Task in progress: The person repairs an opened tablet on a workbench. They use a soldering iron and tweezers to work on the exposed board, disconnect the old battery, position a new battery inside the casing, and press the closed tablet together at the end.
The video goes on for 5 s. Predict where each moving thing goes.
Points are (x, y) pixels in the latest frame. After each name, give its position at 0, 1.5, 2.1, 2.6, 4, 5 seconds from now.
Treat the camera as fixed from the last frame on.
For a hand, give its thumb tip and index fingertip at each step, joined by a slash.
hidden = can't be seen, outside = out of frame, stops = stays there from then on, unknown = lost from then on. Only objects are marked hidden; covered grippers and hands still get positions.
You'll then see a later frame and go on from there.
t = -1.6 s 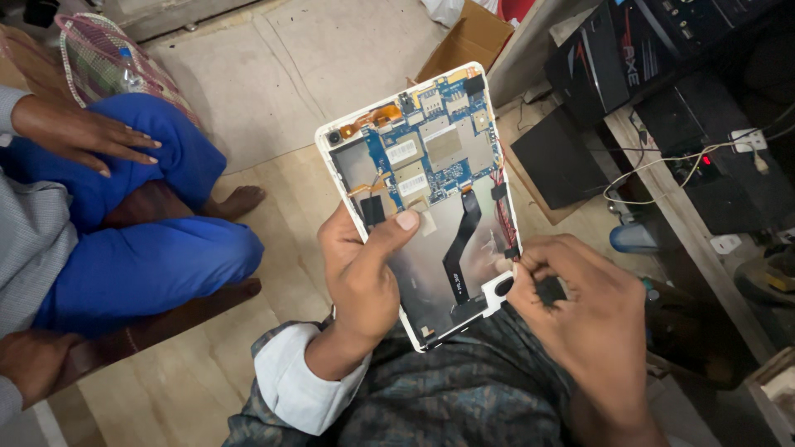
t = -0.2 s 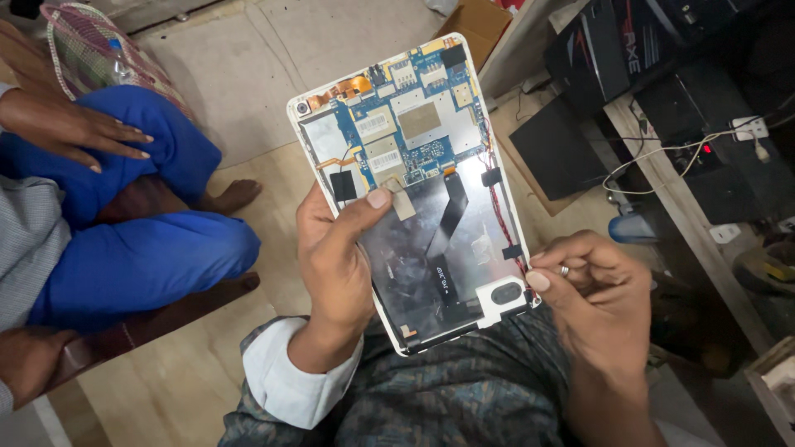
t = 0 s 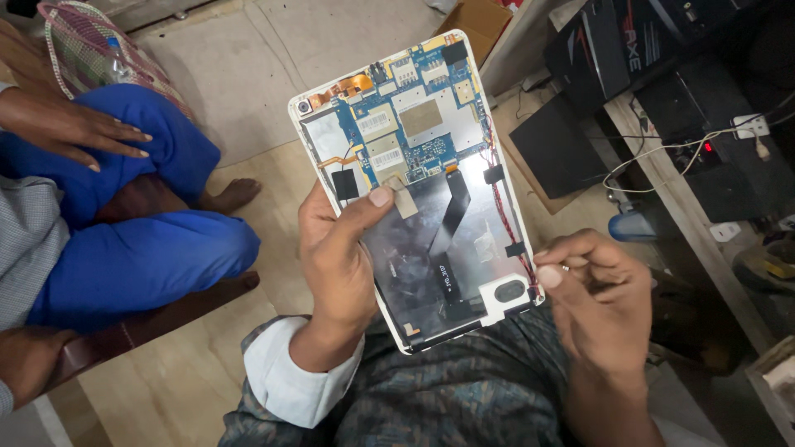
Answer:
opened white tablet: (417, 191) (449, 208) (450, 210) (460, 208) (455, 199) (442, 224)
right hand: (543, 273)/(547, 262) (546, 172)/(534, 157) (583, 164)/(545, 165) (549, 167)/(539, 158) (574, 386)/(568, 352) (550, 257)/(537, 203)

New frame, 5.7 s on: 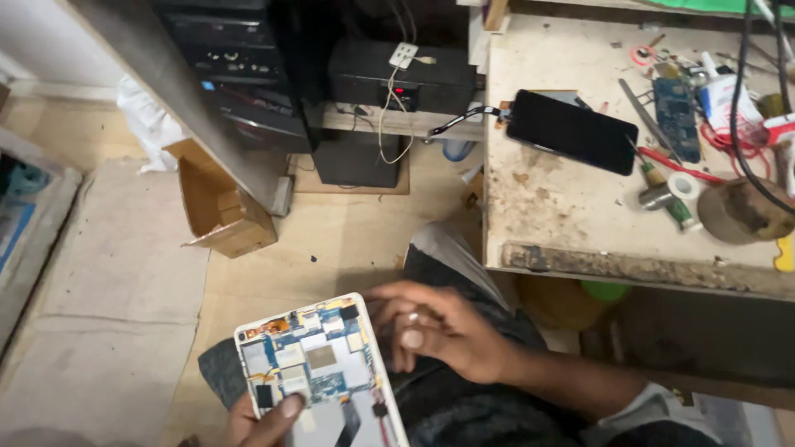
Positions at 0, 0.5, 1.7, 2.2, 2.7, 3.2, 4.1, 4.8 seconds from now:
opened white tablet: (323, 385) (350, 356) (502, 253) (520, 197) (518, 206) (534, 200) (542, 196) (518, 201)
left hand: (288, 402)/(295, 368) (322, 329)/(338, 298) (412, 259)/(430, 235) (446, 194)/(460, 181) (446, 197)/(461, 183) (459, 183)/(474, 175) (468, 180)/(480, 176) (442, 187)/(454, 183)
right hand: (406, 335)/(374, 292) (526, 317)/(502, 265) (638, 264)/(646, 219) (584, 277)/(593, 223) (592, 261)/(601, 232) (607, 253)/(616, 227) (616, 243)/(631, 213) (705, 241)/(710, 228)

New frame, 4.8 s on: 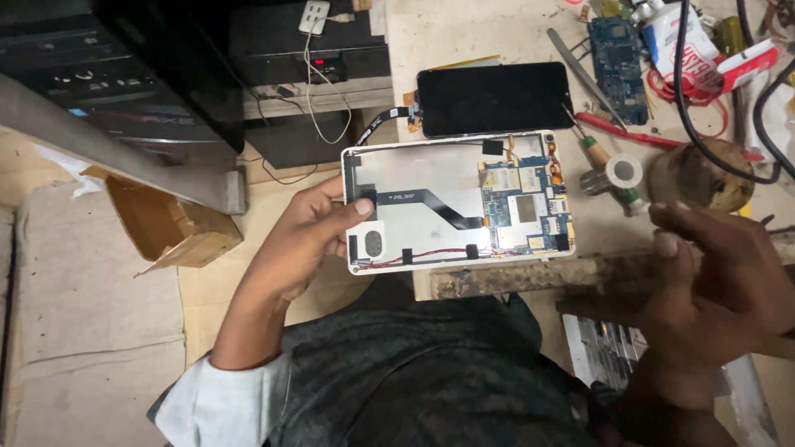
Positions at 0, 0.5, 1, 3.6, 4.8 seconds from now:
opened white tablet: (457, 201) (469, 185) (466, 183) (501, 184) (501, 184)
left hand: (370, 205)/(386, 191) (361, 169)/(377, 184) (366, 169)/(380, 181) unknown
right hand: (656, 227)/(660, 214) (646, 236)/(656, 222) (527, 282)/(569, 213) (605, 190)/(629, 145) (417, 317)/(424, 312)

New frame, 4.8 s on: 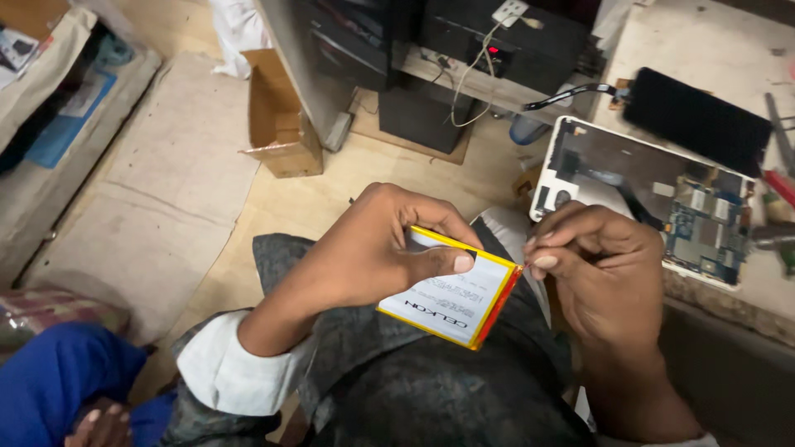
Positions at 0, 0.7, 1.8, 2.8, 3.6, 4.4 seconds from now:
yellow-edged silver battery: (450, 293) (425, 276) (515, 312) (662, 300) (626, 243) (646, 260)
left hand: (470, 267)/(478, 253) (433, 250)/(435, 197) (536, 290)/(549, 234) (727, 310)/(710, 280) (695, 211)/(684, 203) (714, 216)/(708, 205)
right hand: (537, 250)/(548, 247) (480, 260)/(490, 247) (611, 313)/(619, 308) (727, 284)/(737, 303) (714, 227)/(717, 237) (738, 248)/(712, 252)

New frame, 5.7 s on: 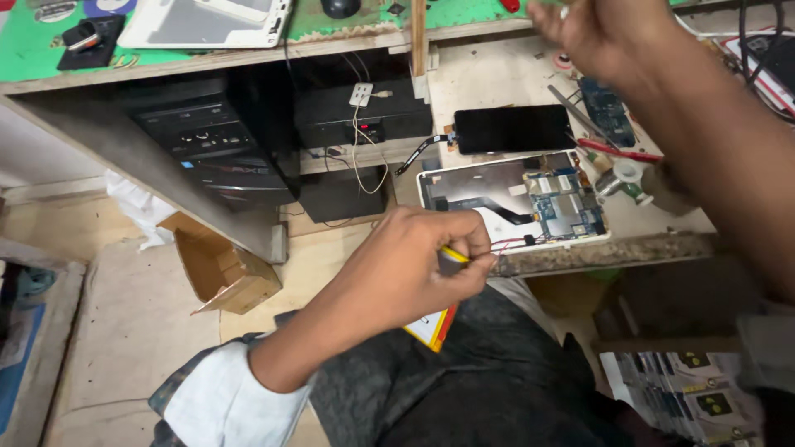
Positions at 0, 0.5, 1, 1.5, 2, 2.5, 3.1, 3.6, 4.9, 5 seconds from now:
yellow-edged silver battery: (431, 317) (407, 331) (439, 291) (479, 255) (487, 243) (488, 233) (489, 232) (491, 233) stops
blue and yellow soldering iron: hidden hidden hidden outside (679, 240) (650, 252) (648, 273) (649, 264) (636, 267) (631, 261)
left hand: (488, 269)/(477, 257) (467, 280)/(458, 268) (500, 252)/(494, 239) (538, 216)/(527, 210) (538, 200)/(530, 198) (538, 189)/(527, 192) (539, 183)/(522, 188) (532, 188)/(529, 188) stops

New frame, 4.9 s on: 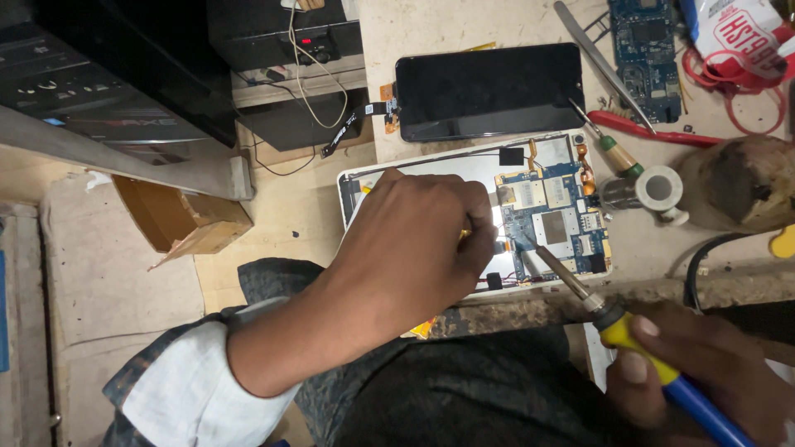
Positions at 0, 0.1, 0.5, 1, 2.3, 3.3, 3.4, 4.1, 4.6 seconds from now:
yellow-edged silver battery: (420, 329) (421, 328) (422, 326) (421, 325) (416, 334) (346, 237) stops
blue and yellow soldering iron: (621, 333) (615, 332) (613, 328) stops
left hand: (480, 237)/(476, 238) (481, 237)/(475, 238) (480, 235)/(474, 238) (480, 240)/(476, 238) (476, 254)/(476, 249) (478, 257)/(473, 254) (479, 258)/(473, 254) (482, 263)/(474, 257) (482, 265)/(474, 257)
right hand: (637, 336)/(658, 316) (623, 345)/(647, 324) (623, 341)/(643, 316) (623, 345)/(641, 320) (611, 359)/(612, 313) (635, 368)/(629, 319) (625, 357)/(627, 310) (615, 342)/(630, 314) (618, 343)/(635, 317)

